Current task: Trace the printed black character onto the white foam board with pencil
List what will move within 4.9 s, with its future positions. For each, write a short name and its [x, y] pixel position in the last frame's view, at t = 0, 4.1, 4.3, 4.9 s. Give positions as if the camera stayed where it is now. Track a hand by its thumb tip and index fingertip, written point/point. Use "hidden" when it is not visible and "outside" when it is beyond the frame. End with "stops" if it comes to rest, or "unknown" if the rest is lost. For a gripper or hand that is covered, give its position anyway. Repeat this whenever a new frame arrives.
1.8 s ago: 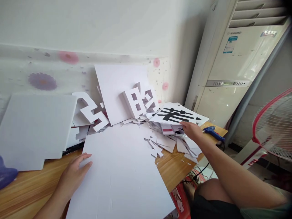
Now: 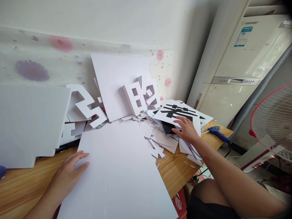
paper printed with black character: [177, 114] [179, 122] stops
white foam board sheet: [117, 172] outside outside outside
black utility knife: [68, 145] [68, 145] [68, 145] [101, 140]
left hand: [86, 159]/[88, 154] outside [59, 178]/[64, 172] [99, 142]/[101, 134]
right hand: [175, 129]/[174, 123] [132, 150]/[126, 145] [135, 187]/[126, 190] [142, 176]/[134, 173]

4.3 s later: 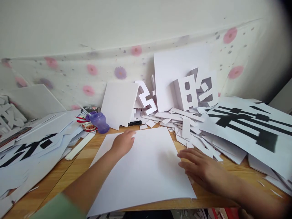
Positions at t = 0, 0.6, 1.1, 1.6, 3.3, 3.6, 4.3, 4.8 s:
white foam board sheet: [141, 165] [146, 162] [146, 162] [139, 162] [133, 165] [134, 165] [132, 168] [134, 166]
black utility knife: [135, 123] [158, 122] [189, 154] [190, 176] hidden [180, 166] [179, 165] [191, 160]
left hand: [135, 138]/[136, 135] [156, 123]/[158, 118] [197, 167]/[210, 167] [133, 136]/[133, 131] [158, 151]/[164, 150] [158, 152]/[164, 154] [155, 166]/[160, 165] [164, 161]/[168, 149]
right hand: [189, 168]/[180, 166] [197, 162]/[188, 156] [188, 163]/[187, 147] [192, 197]/[184, 184] unknown

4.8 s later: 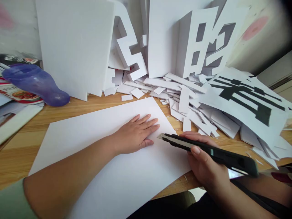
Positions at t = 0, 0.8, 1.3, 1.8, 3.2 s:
black utility knife: [210, 153] [206, 146] [231, 168] [219, 160] [290, 171]
left hand: [155, 143]/[160, 127] [103, 95]/[89, 79] unknown
right hand: [191, 146]/[187, 137] [196, 142]/[187, 136] [210, 160]/[202, 148] [203, 154]/[197, 134] [264, 160]/[245, 143]

